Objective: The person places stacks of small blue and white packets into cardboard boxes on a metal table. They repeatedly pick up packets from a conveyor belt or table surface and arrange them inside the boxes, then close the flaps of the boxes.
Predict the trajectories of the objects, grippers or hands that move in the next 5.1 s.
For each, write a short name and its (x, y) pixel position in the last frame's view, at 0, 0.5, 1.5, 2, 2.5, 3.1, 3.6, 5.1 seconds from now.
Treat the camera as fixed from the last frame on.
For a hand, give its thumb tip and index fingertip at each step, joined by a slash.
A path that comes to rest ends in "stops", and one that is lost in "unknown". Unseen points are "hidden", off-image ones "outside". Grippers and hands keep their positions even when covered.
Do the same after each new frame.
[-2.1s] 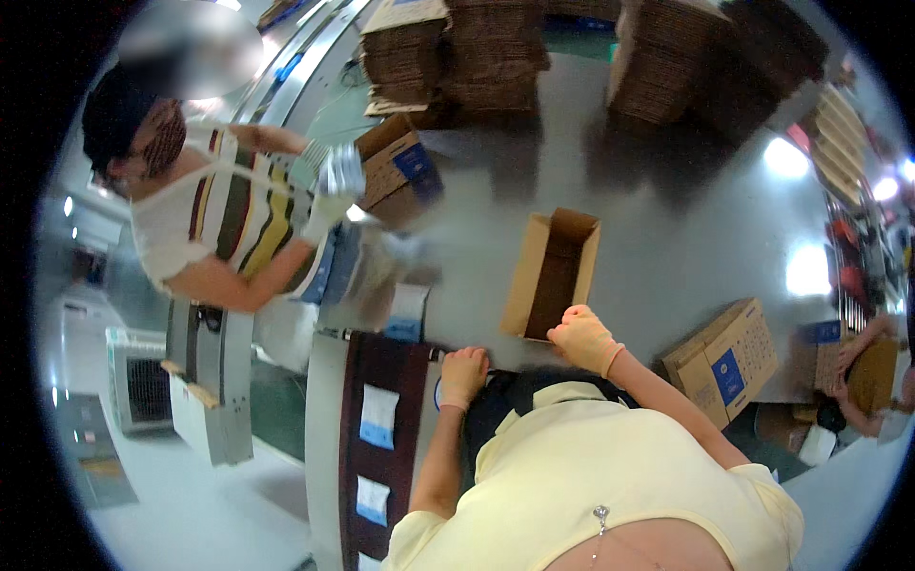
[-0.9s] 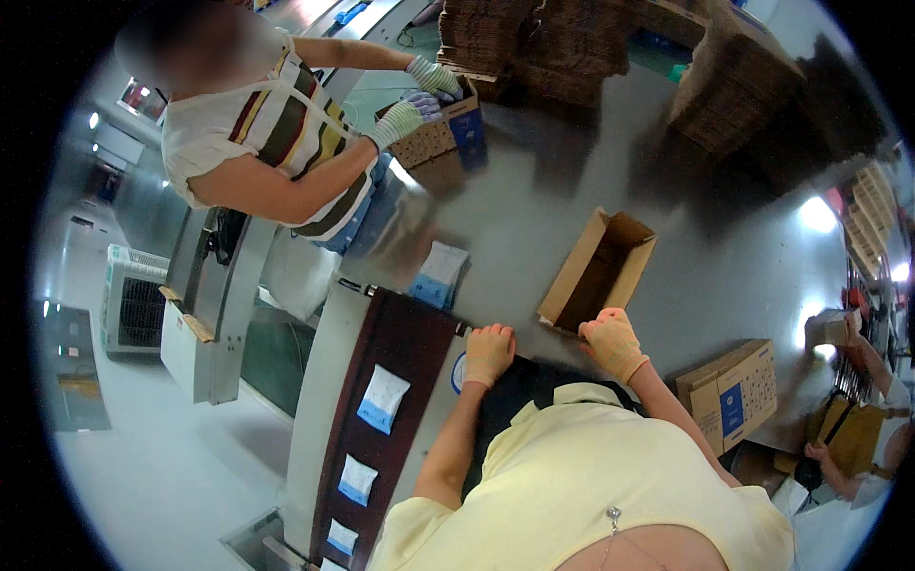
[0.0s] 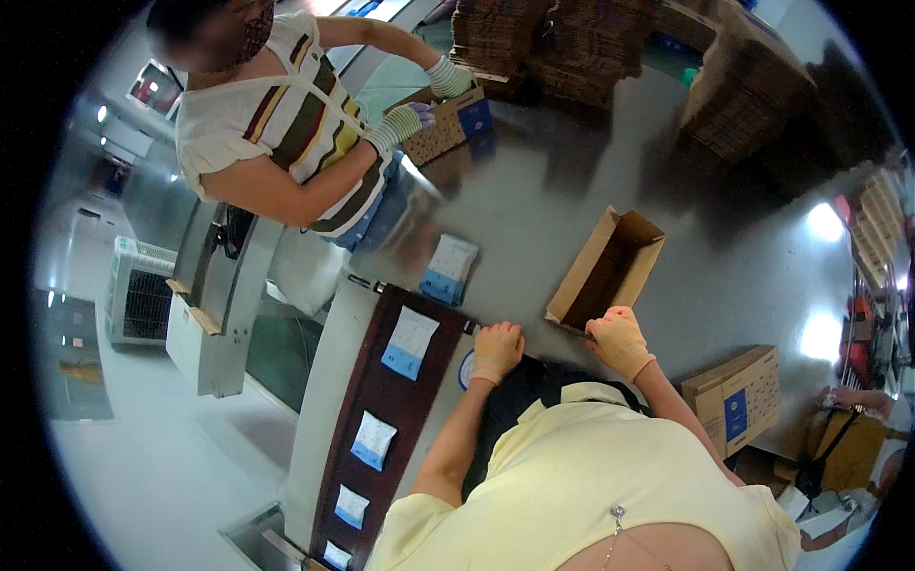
brown cardboard box: (608, 273) (611, 277) (607, 273) (605, 275) (603, 270) (602, 273) (604, 283) (568, 259)
stack of blue and white packets: hidden hidden hidden (350, 497) (374, 435) (460, 259) (471, 216) (586, 281)
left hand: (520, 339)/(517, 336) (482, 278)/(471, 276) (534, 345)/(523, 346) (483, 353)/(478, 353) (379, 447)/(363, 433) (466, 277)/(453, 275) (451, 242)/(456, 213) (548, 308)/(571, 250)
right hand: (589, 345)/(595, 336) (594, 347)/(598, 344) (591, 341)/(595, 337) (596, 342)/(596, 332) (595, 342)/(594, 333) (584, 341)/(586, 336) (593, 352)/(594, 348) (554, 343)/(554, 341)

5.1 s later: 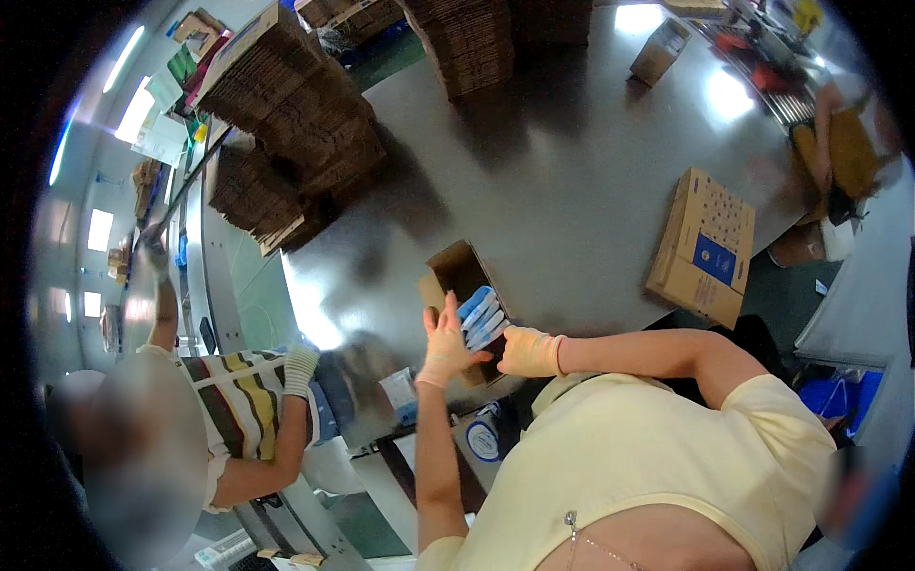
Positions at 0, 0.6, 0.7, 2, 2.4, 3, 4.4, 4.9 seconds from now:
stack of blue and white packets: (482, 317) (506, 363) (503, 366) (490, 344) stops
stack of blue and white packets: (402, 394) (402, 394) (402, 394) (409, 333) (483, 302) (508, 325) (482, 305) (482, 305)
stack of blue and white packets: hidden hidden hidden hidden (408, 396) (408, 396) (413, 374) (386, 314)
left hand: (486, 351)/(456, 296) (510, 325)/(508, 321) (507, 324)/(506, 318) (425, 346)/(399, 332) (472, 319)/(448, 290) (499, 290)/(497, 293) (424, 381)/(408, 378) (407, 322)/(386, 305)

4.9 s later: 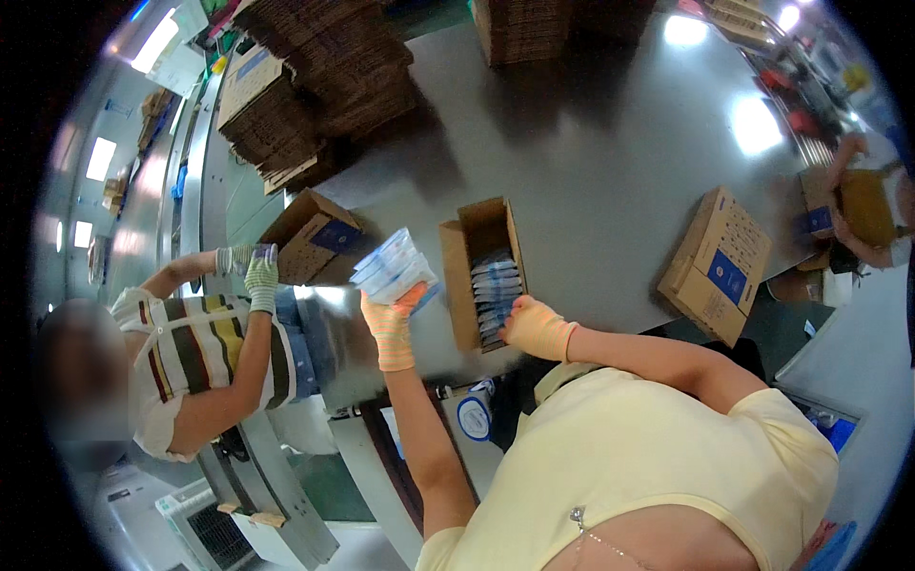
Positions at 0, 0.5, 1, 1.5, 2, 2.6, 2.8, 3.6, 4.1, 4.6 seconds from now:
brown cardboard box: (483, 274) (490, 267) (699, 157) (796, 193) stops
brown cardboard box: (721, 264) (721, 264) (721, 264) (721, 264) (716, 263) (605, 172) (479, 255) (518, 285) (492, 238) (514, 265)
stack of blue and white packets: (496, 320) (496, 320) (648, 185) hidden hidden hidden hidden hidden hidden hidden
stack of blue and white packets: (495, 280) (495, 280) (663, 171) hidden hidden hidden hidden hidden hidden hidden
stack of blue and white packets: (395, 271) (486, 234) (678, 153) hidden hidden hidden hidden hidden hidden hidden
left hand: (417, 283)/(395, 262) (465, 254)/(440, 224) (430, 321)/(424, 309) (534, 315)/(532, 298) (528, 311)/(527, 292) (528, 275)/(507, 238) (390, 236)/(359, 233) (491, 276)/(479, 283) (488, 271)/(472, 262) (490, 272)/(481, 272)
right hand: (522, 338)/(516, 335) (513, 339)/(510, 336) (643, 215)/(648, 216) (719, 310)/(735, 326) (714, 312)/(738, 329) (666, 232)/(667, 227) (552, 265)/(550, 261) (542, 308)/(533, 304) (578, 287)/(575, 259) (554, 328)/(555, 325)

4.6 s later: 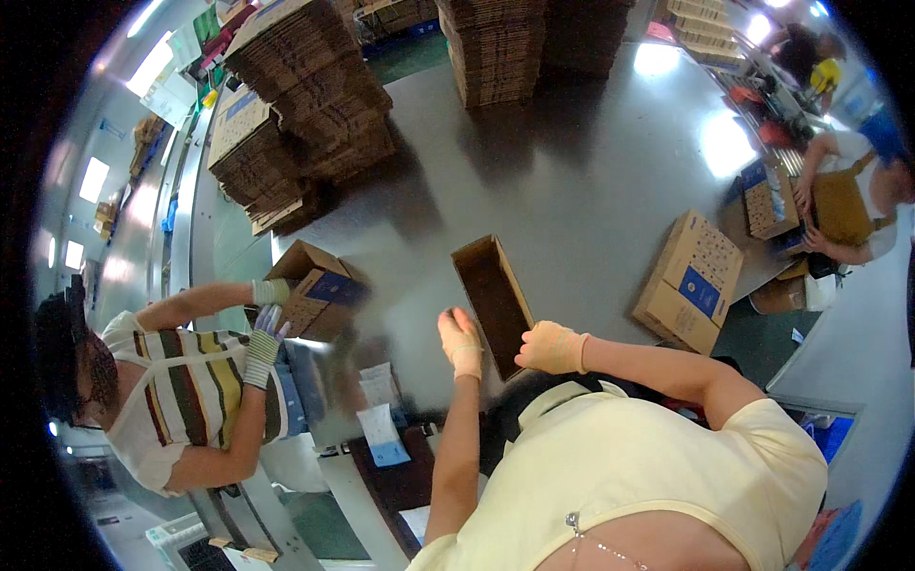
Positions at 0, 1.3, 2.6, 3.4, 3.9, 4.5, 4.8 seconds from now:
left hand: (469, 312)/(460, 312) (467, 407)/(463, 403) (476, 401)/(472, 406) stops

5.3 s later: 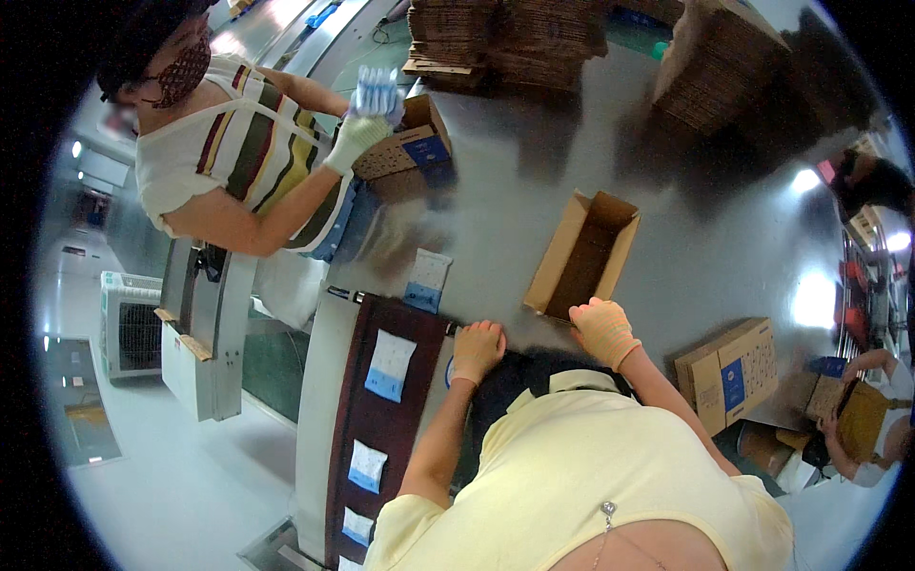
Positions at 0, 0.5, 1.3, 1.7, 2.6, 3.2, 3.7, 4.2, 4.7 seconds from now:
brown cardboard box: (585, 258) (584, 257) (582, 254) (581, 256) (572, 252) (563, 243) (564, 242) (570, 244) (573, 256)
stack of blue and white packets: hidden hidden (373, 456) (373, 334) (504, 264) (538, 213) (571, 265) (550, 305) (563, 295)
left hand: (500, 335)/(494, 336) (502, 334)/(496, 334) (364, 436)/(348, 425) (371, 334)/(363, 329) (510, 281)/(520, 256) (548, 240)/(546, 208) (555, 285)/(563, 222) (581, 279)/(574, 280) (415, 349)/(408, 336)
right hand: (576, 331)/(582, 322) (578, 328)/(582, 320) (589, 328)/(587, 317) (584, 327)/(580, 321) (586, 324)/(576, 316) (563, 319)/(556, 312) (568, 323)/(563, 316) (572, 317)/(568, 315) (580, 325)/(574, 320)

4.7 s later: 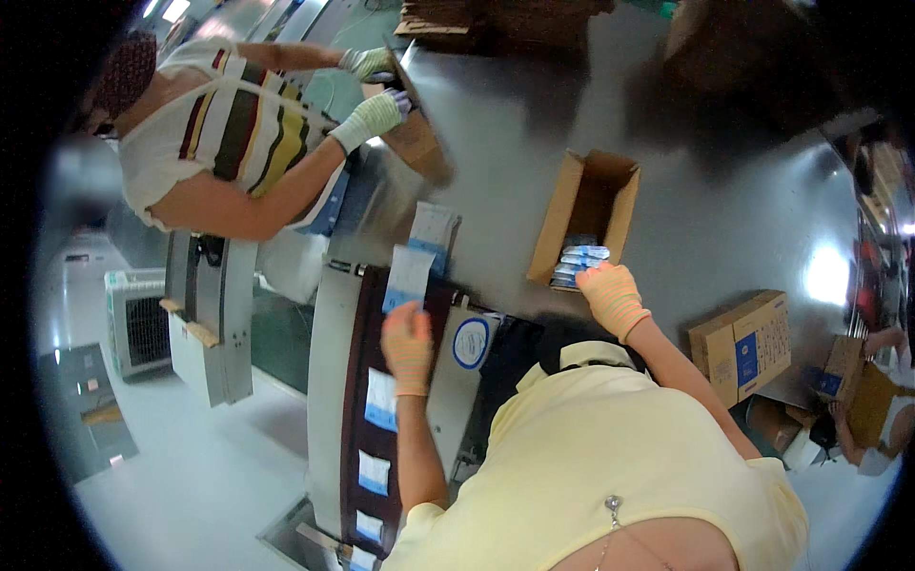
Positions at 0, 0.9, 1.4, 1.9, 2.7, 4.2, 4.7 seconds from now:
brown cardboard box: (586, 220) (586, 222) (583, 221) (572, 214) (584, 212) (575, 212) (572, 206)
stack of blue and white packets: (432, 237) (488, 233) (573, 197) (594, 208) (585, 222) stops
stack of blue and white packets: hidden hidden (430, 248) (430, 248) (430, 248) (499, 151) (593, 180)
left hand: (423, 322)/(415, 309) (473, 249)/(459, 225) (567, 226)/(560, 174) (607, 196)/(607, 176) (480, 297)/(476, 278) (515, 179)/(504, 147) (568, 197)/(561, 153)
right hand: (594, 293)/(588, 287) (587, 297)/(583, 291) (579, 296)/(573, 288) (577, 290)/(571, 282) (594, 283)/(587, 274) (576, 291)/(572, 282) (571, 285)/(571, 280)

